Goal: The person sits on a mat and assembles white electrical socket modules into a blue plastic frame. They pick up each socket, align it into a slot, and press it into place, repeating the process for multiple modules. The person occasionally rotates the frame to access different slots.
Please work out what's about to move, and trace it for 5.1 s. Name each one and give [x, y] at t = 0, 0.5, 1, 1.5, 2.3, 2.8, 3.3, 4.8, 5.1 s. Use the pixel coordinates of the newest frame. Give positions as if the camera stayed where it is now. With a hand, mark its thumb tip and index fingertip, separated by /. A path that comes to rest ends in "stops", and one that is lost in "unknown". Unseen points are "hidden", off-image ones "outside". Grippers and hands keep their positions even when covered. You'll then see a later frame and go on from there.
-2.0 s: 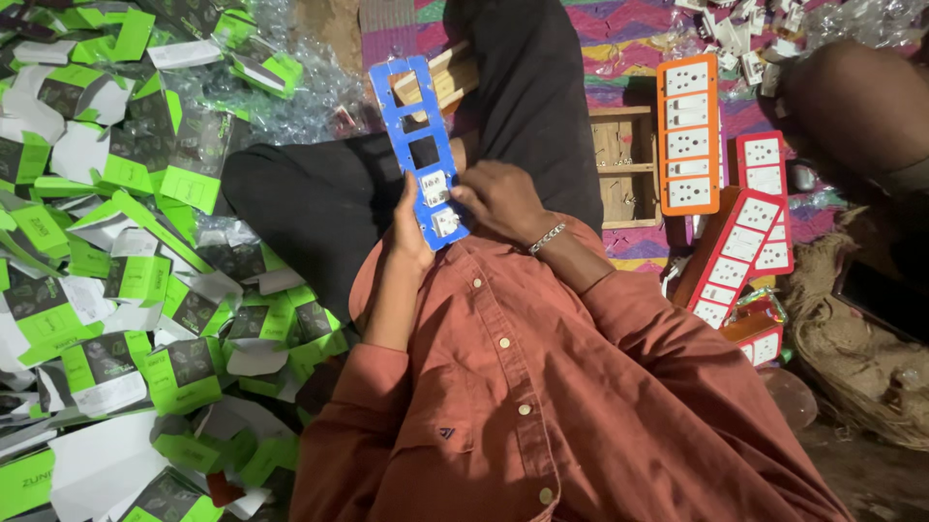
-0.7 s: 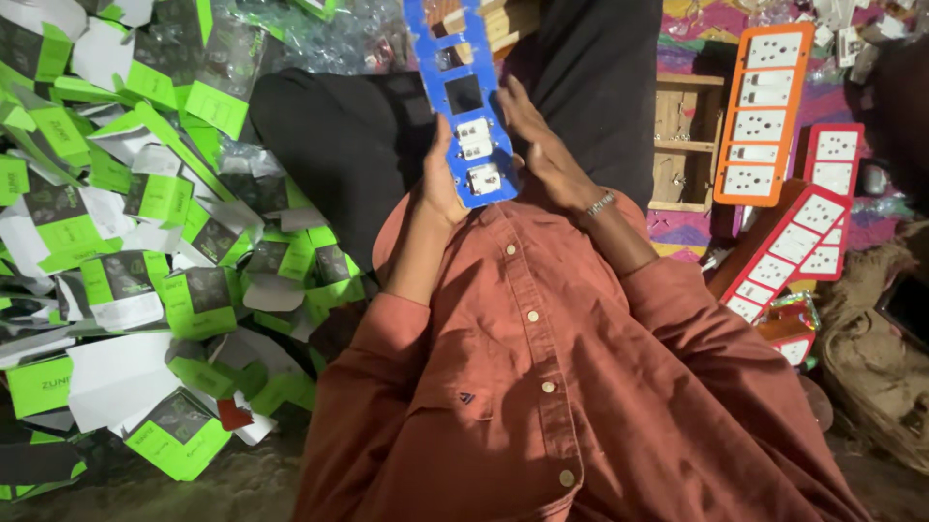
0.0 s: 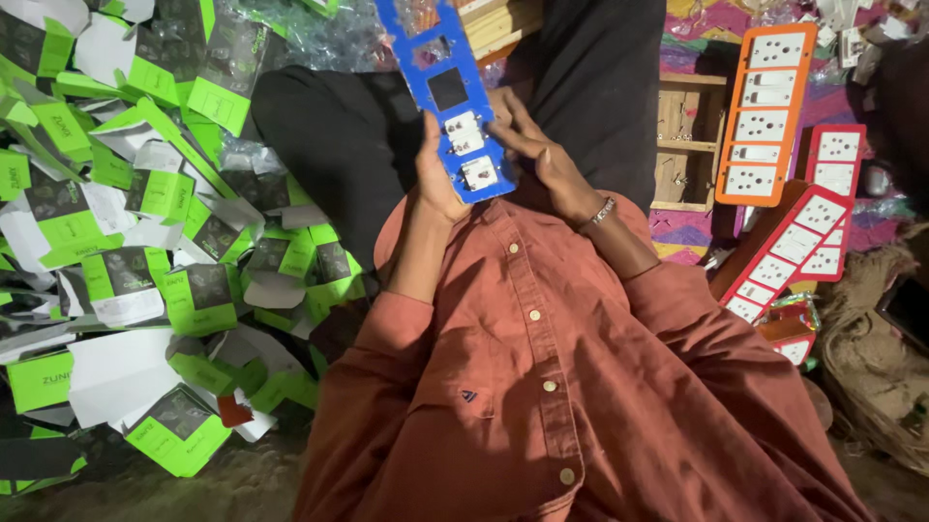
blue plastic switchboard frame: [447, 90] [460, 94] [460, 104] [392, 93] [543, 147] [548, 146] [453, 103] [449, 114] [470, 112]
left hand: [425, 118]/[482, 117] [434, 120]/[485, 124] [435, 128]/[477, 130] [393, 130]/[448, 112] [508, 189]/[502, 136] [515, 185]/[510, 142] [473, 132]/[425, 97] [467, 137]/[420, 106] [482, 148]/[430, 102]
right hand: [542, 147]/[489, 118] [554, 139]/[488, 125] [534, 141]/[478, 128] [596, 133]/[583, 121] [682, 116]/[682, 116] [549, 176]/[551, 170] [569, 162]/[567, 154] [679, 148]/[682, 150] [675, 152]/[674, 152]

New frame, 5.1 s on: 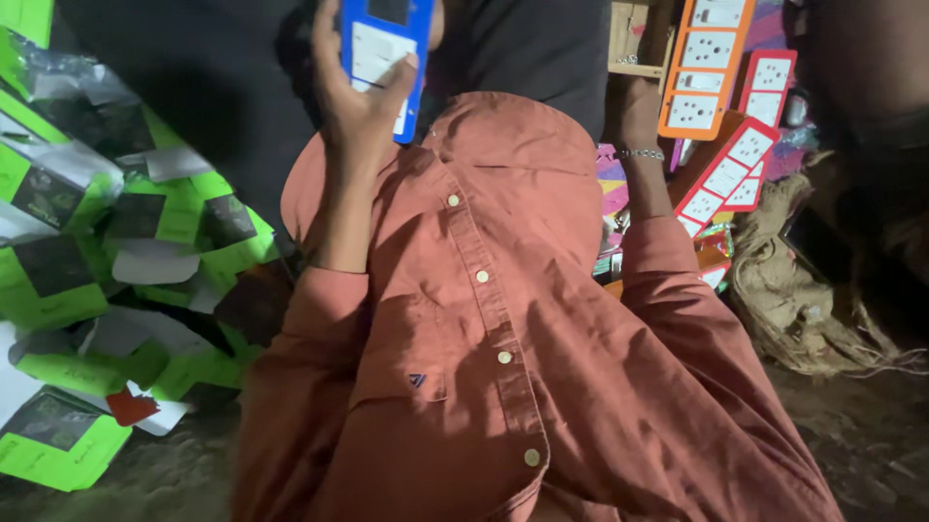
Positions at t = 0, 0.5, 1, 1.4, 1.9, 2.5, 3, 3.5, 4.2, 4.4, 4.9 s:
blue plastic switchboard frame: [388, 17] [457, 25] [466, 30] [463, 29] [451, 27] [348, 34] [322, 25] [357, 34] [409, 45] stops
left hand: [407, 67]/outside [446, 84]/[405, 5] [446, 99]/[418, 11] [446, 94]/[415, 12] [440, 90]/[408, 3] [352, 54]/[346, 2] [323, 93]/[343, 31] [354, 92]/[365, 32] [400, 107]/[424, 49] [404, 113]/[420, 46] [403, 119]/[425, 53]
right hand: [615, 75]/[614, 74] [599, 61]/[610, 70] [458, 93]/[458, 80] [460, 95]/[461, 80] [455, 120]/[450, 88] [639, 8]/outside outside/[624, 2] outside [438, 99]/[445, 85] [433, 103]/[445, 95] [435, 108]/[437, 95]

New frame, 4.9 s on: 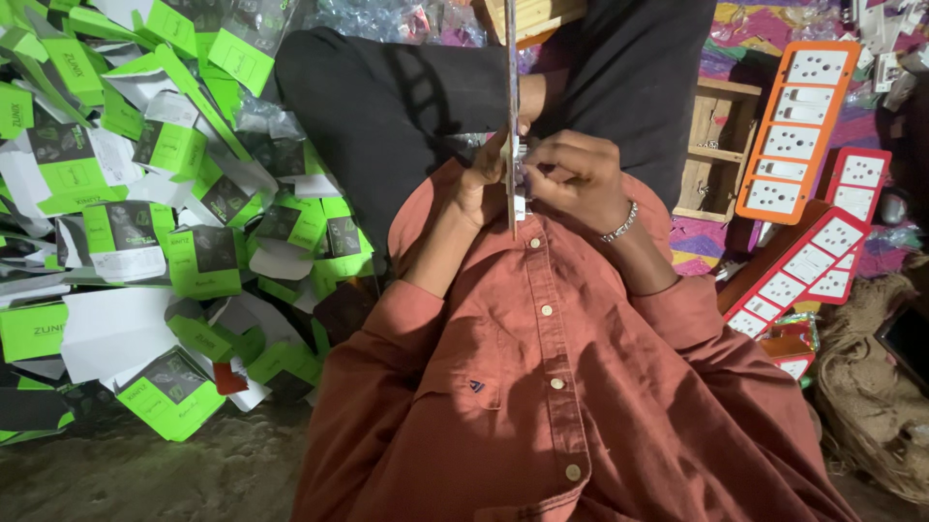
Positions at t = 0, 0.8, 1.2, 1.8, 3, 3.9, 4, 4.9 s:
blue plastic switchboard frame: [512, 116] [515, 121] [514, 121] [512, 119] [503, 111] [486, 116] stops
left hand: [498, 176]/[524, 127] [502, 172]/[525, 128] [502, 172]/[520, 129] [497, 171]/[515, 131] [493, 170]/[513, 124] [477, 157]/[500, 127] stops
right hand: [527, 168]/[531, 159] [527, 177]/[529, 165] [523, 170]/[524, 159] [521, 169]/[523, 159] [523, 159]/[534, 160] [507, 147]/[515, 148] [507, 159]/[516, 153] [507, 156]/[516, 153]

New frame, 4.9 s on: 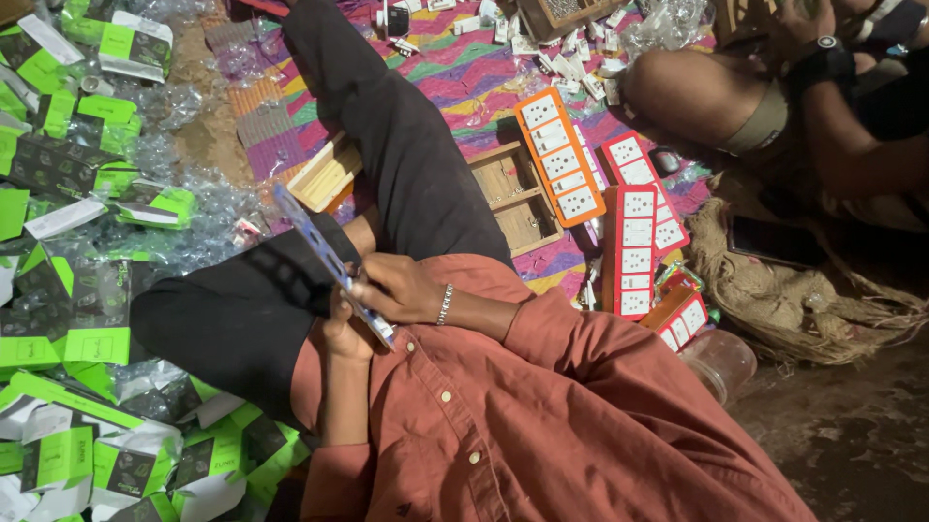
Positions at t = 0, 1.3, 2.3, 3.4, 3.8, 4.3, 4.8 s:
blue plastic switchboard frame: [335, 268] [351, 263] [381, 261] [368, 270] [373, 268] stops
left hand: [343, 305]/[351, 268] [355, 297]/[359, 264] [392, 304]/[345, 255] [374, 307]/[334, 265] [383, 310]/[338, 261] [392, 301]/[341, 255] [385, 307]/[342, 260]
right hand: [356, 293]/[365, 286] [361, 275]/[374, 275] [525, 269]/[521, 248] [568, 265]/[579, 243] [607, 342]/[595, 330] [604, 345]/[602, 331] [566, 214]/[563, 182]

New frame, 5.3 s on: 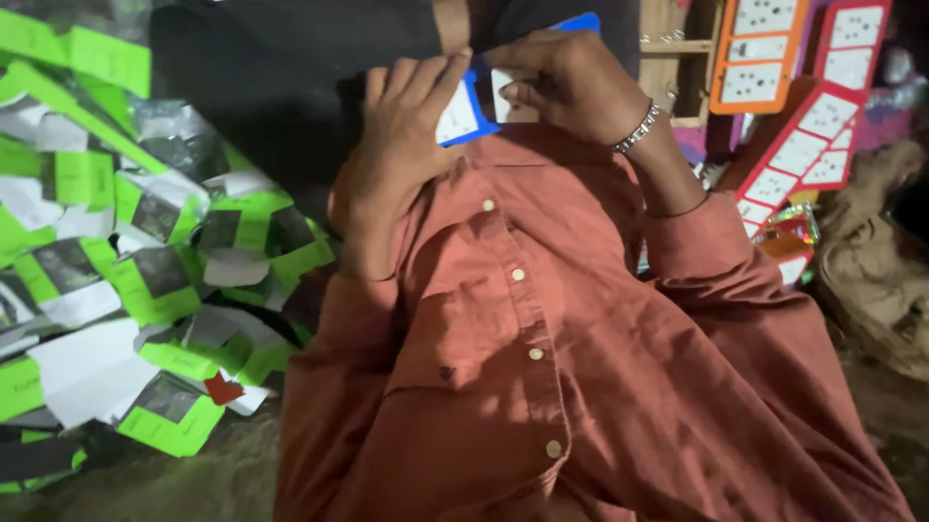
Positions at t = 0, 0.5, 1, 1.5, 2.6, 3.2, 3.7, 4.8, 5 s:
white socket module: [512, 96] [499, 97] [500, 97] [492, 106] [491, 95] [486, 95] [494, 96] [500, 89] [494, 87]
left hand: [467, 140]/[463, 55] [488, 150]/[472, 55] [497, 143]/[469, 51] [485, 151]/[463, 46] [488, 134]/[479, 74] [482, 128]/[461, 73] [488, 134]/[462, 85] [489, 126]/[471, 77] [488, 134]/[475, 75]
right hand: [506, 96]/[488, 55] [511, 73]/[509, 44] [544, 86]/[551, 50] [500, 130]/[488, 74] [510, 106]/[534, 118] [675, 63]/[674, 61] [677, 47]/[681, 31] [499, 107]/[493, 86] [494, 116]/[488, 86]

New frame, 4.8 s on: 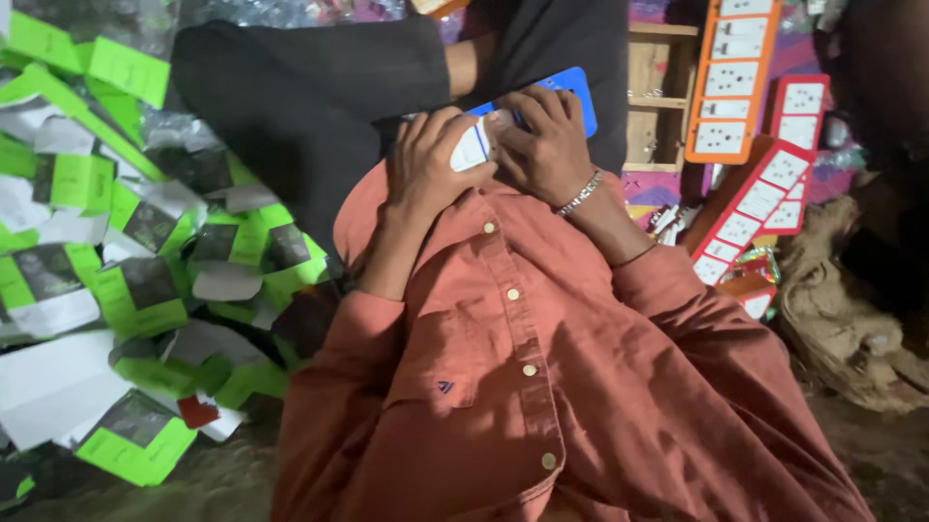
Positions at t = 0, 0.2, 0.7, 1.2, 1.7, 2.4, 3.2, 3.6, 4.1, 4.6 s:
blue plastic switchboard frame: [502, 130] [495, 131] [492, 137] [490, 134] [498, 120] [432, 57] [470, 72] stops
white socket module: [498, 129] [493, 127] [487, 138] [486, 136] [492, 123] [434, 51] [470, 74] stops
left hand: [486, 162]/[472, 117] [484, 169]/[476, 115] [483, 180]/[481, 115] [475, 176]/[477, 112] [482, 164]/[482, 100] [410, 76]/[464, 56] [444, 92]/[485, 99] [445, 92]/[488, 99] stops
right hand: [497, 145]/[492, 126] [492, 152]/[489, 125] [645, 94]/[651, 88] [650, 38]/[651, 39] [652, 20]/[648, 21] [587, 55]/[590, 59] [500, 87]/[500, 74] [499, 86]/[495, 72] [502, 85]/[500, 76] [501, 87]/[505, 79]

